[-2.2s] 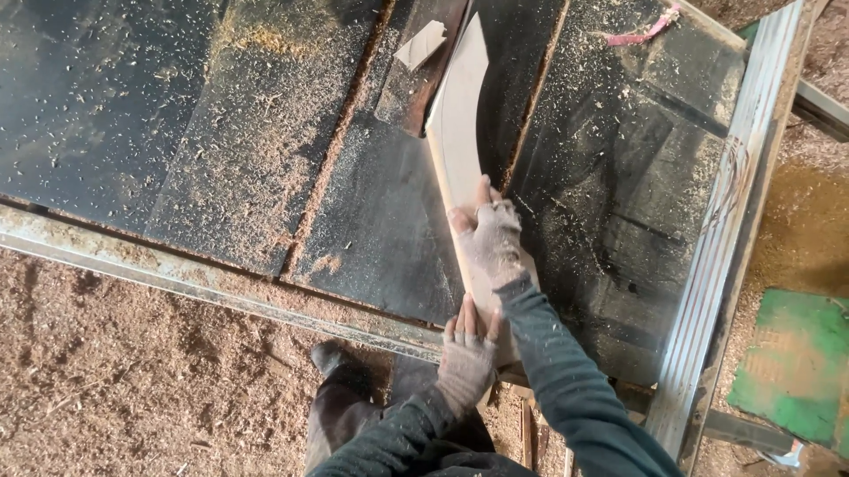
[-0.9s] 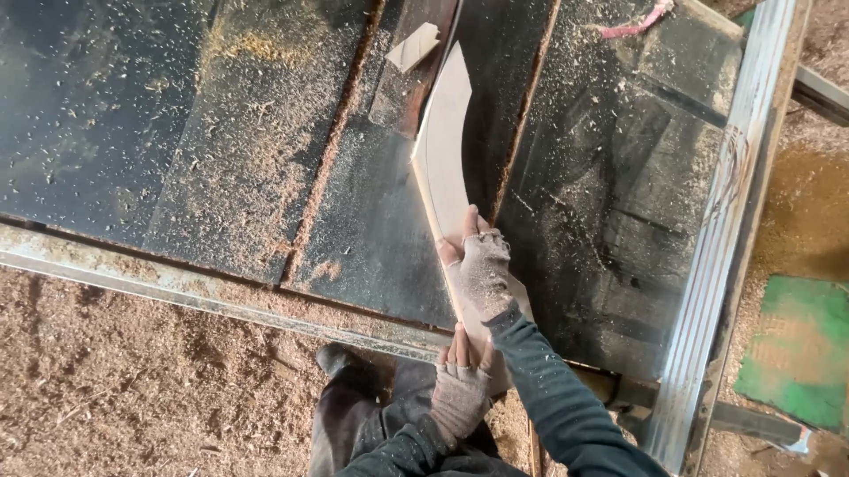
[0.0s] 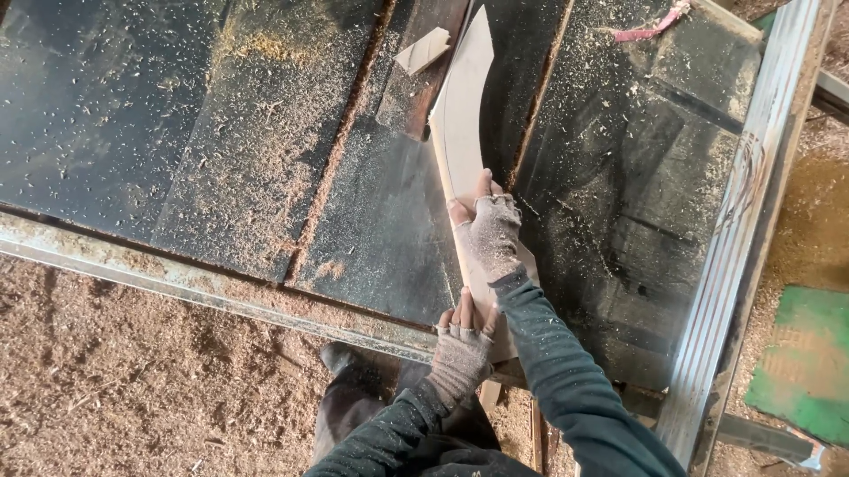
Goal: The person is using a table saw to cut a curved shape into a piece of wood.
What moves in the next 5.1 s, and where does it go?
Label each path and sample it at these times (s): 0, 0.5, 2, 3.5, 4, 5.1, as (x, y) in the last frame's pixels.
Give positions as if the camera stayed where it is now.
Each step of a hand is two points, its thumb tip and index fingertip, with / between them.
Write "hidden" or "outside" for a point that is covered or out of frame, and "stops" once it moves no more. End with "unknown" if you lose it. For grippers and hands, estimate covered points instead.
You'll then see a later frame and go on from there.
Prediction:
curved light wooden board: (462, 175) (452, 206) (457, 177) (464, 166) (458, 176) (453, 176)
left hand: (484, 353)/(496, 306) (486, 379)/(488, 341) (472, 341)/(486, 306) (471, 340)/(480, 301) (463, 351)/(475, 313) (446, 353)/(468, 314)
right hand: (456, 205)/(490, 170) (446, 243)/(479, 206) (449, 204)/(485, 171) (473, 187)/(488, 151) (466, 201)/(480, 167) (465, 202)/(478, 168)

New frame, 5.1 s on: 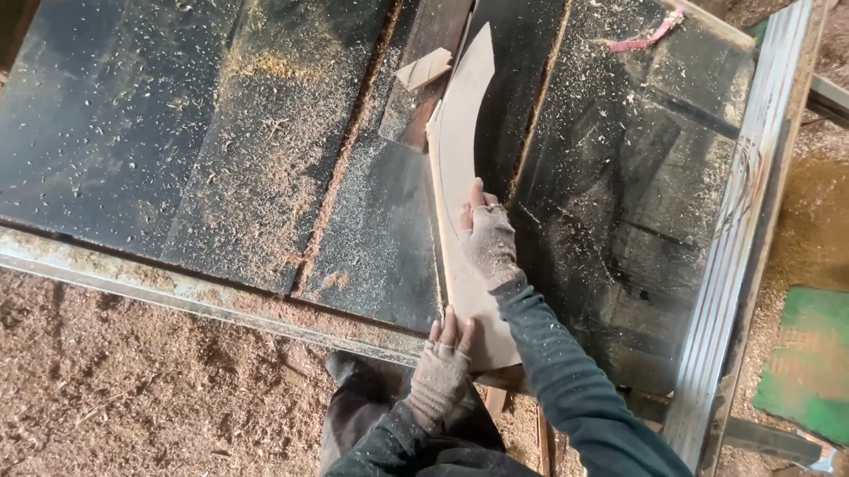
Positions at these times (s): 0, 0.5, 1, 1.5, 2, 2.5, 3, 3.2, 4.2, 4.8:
curved light wooden board: (455, 186) (461, 168) (452, 186) (457, 176) (460, 157) (463, 152) (448, 195) (449, 186) (460, 150) (450, 173)
left hand: (450, 361)/(472, 322) (460, 346)/(474, 299) (452, 364)/(466, 321) (450, 352)/(465, 304) (459, 341)/(470, 285) (458, 336)/(466, 282) (450, 375)/(444, 334) (454, 367)/(446, 324) (462, 329)/(454, 277) (442, 353)/(441, 305)
right hand: (467, 211)/(479, 178) (470, 189)/(483, 156) (464, 211)/(478, 177) (466, 194)/(481, 162) (467, 176)/(481, 151) (472, 169)/(482, 141) (461, 215)/(472, 181) (462, 206)/(473, 175) (471, 162)/(482, 137) (462, 189)/(473, 160)

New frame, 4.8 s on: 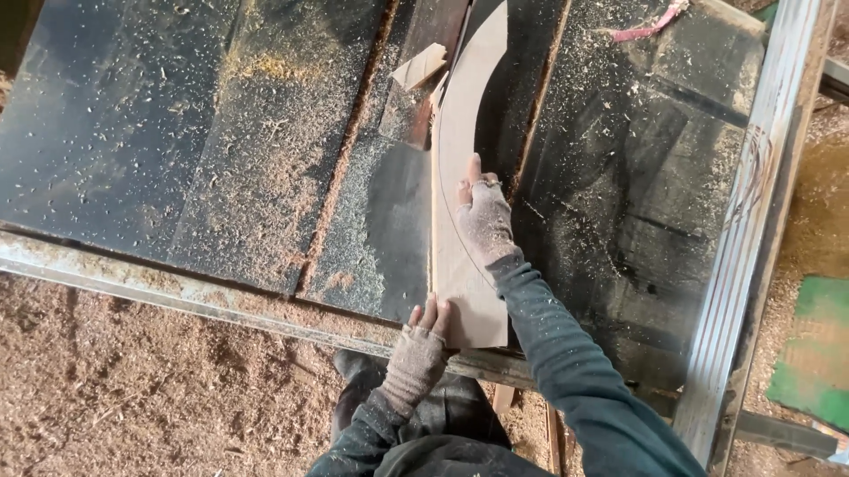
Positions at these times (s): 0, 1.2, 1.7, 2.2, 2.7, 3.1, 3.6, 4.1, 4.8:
left hand: (447, 351)/(445, 302) (458, 331)/(446, 298) (497, 367)/(494, 325) (709, 476)/(685, 448) outside (515, 375)/(491, 338) (457, 341)/(445, 299) (435, 331)/(447, 294) (427, 344)/(433, 314)
right hand: (465, 186)/(476, 156) (474, 174)/(479, 158) (475, 175)/(481, 158) (478, 174)/(484, 152) (477, 178)/(483, 156) (472, 176)/(479, 169) (473, 176)/(478, 169) (476, 171)/(481, 150) (468, 192)/(472, 170)

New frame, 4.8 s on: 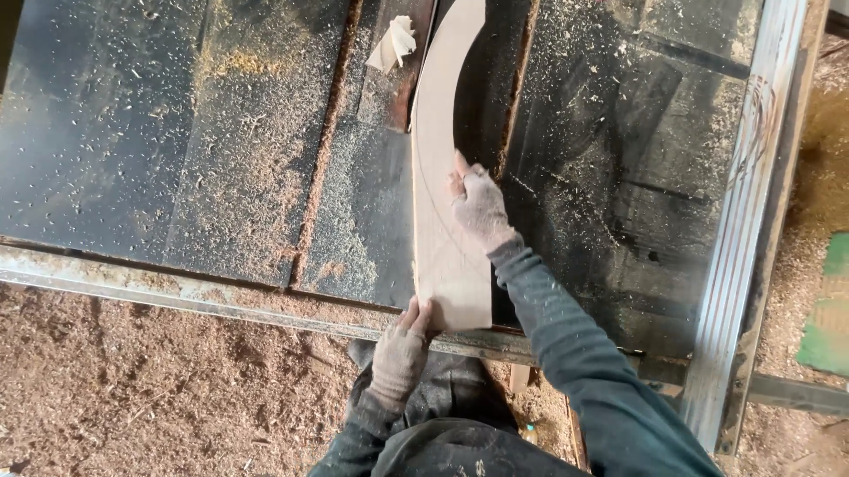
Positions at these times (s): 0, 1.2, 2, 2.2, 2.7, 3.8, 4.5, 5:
curved light wooden board: (436, 162) (431, 156) (439, 133) (439, 131) (433, 144) (438, 115) (435, 136) (436, 118)
left hand: (426, 327)/(429, 298) (421, 327)/(418, 294) (408, 301)/(420, 257) (408, 297)/(418, 253) (404, 303)/(411, 268) (400, 255)/(406, 231) (396, 284)/(398, 261) (399, 265)/(399, 241)
right hand: (452, 172)/(456, 149) (450, 167)/(454, 146) (455, 132)/(461, 112) (457, 127)/(462, 108) (451, 153)/(454, 136) (458, 116)/(461, 100) (453, 145)/(456, 127) (455, 124)/(459, 108)

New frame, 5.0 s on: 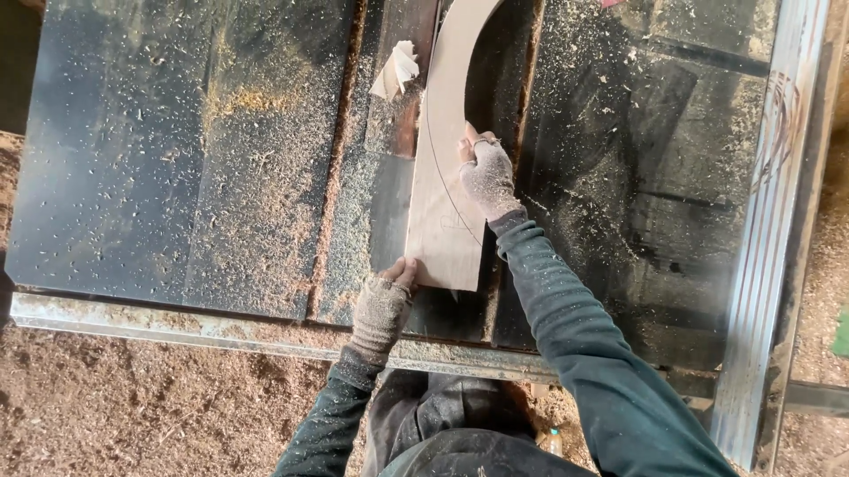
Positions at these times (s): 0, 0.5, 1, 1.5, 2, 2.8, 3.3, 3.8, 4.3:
left hand: (413, 289)/(412, 265) (414, 263)/(412, 237) (400, 301)/(404, 278) (399, 268)/(394, 262) (405, 244)/(401, 247) (397, 279)/(389, 283) (399, 245)/(393, 249) (401, 239)/(397, 246) (405, 273)/(400, 279)
right hand: (462, 144)/(465, 127) (465, 116)/(468, 100) (460, 159)/(463, 141) (462, 136)/(464, 121) (463, 124)/(464, 109) (459, 159)/(462, 143) (461, 126)/(465, 113) (462, 118)/(466, 105) (462, 150)/(465, 134)

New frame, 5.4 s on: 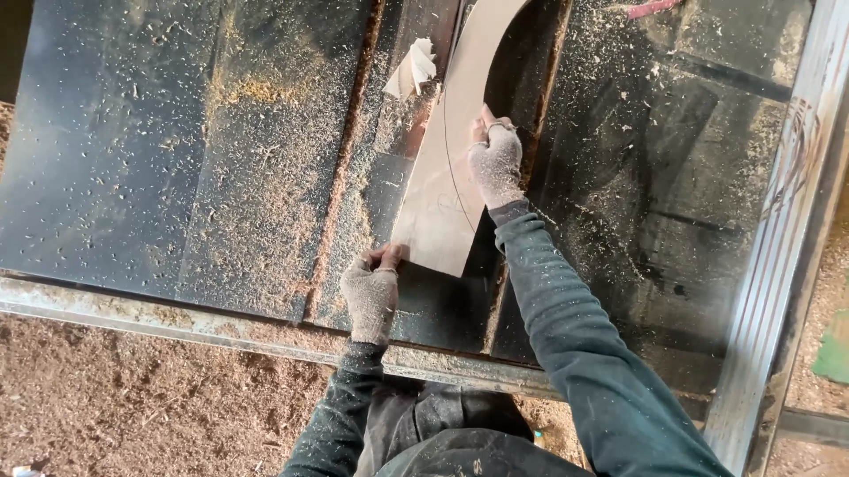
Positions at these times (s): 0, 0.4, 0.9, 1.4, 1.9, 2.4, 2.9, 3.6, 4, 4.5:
left hand: (405, 240)/(399, 244) (402, 235)/(398, 243) (400, 249)/(393, 252) (398, 231)/(393, 236) (387, 255)/(382, 260) (388, 232)/(383, 235) (384, 225)/(380, 229) (383, 232)/(378, 236) (382, 227)/(378, 231) (384, 212)/(380, 217)
right hand: (477, 122)/(483, 108) (480, 115)/(483, 102) (475, 131)/(481, 117) (479, 112)/(486, 99) (476, 140)/(481, 126) (476, 119)/(483, 105) (478, 115)/(483, 104) (474, 119)/(480, 111) (477, 125)/(479, 115) (480, 112)/(482, 101)

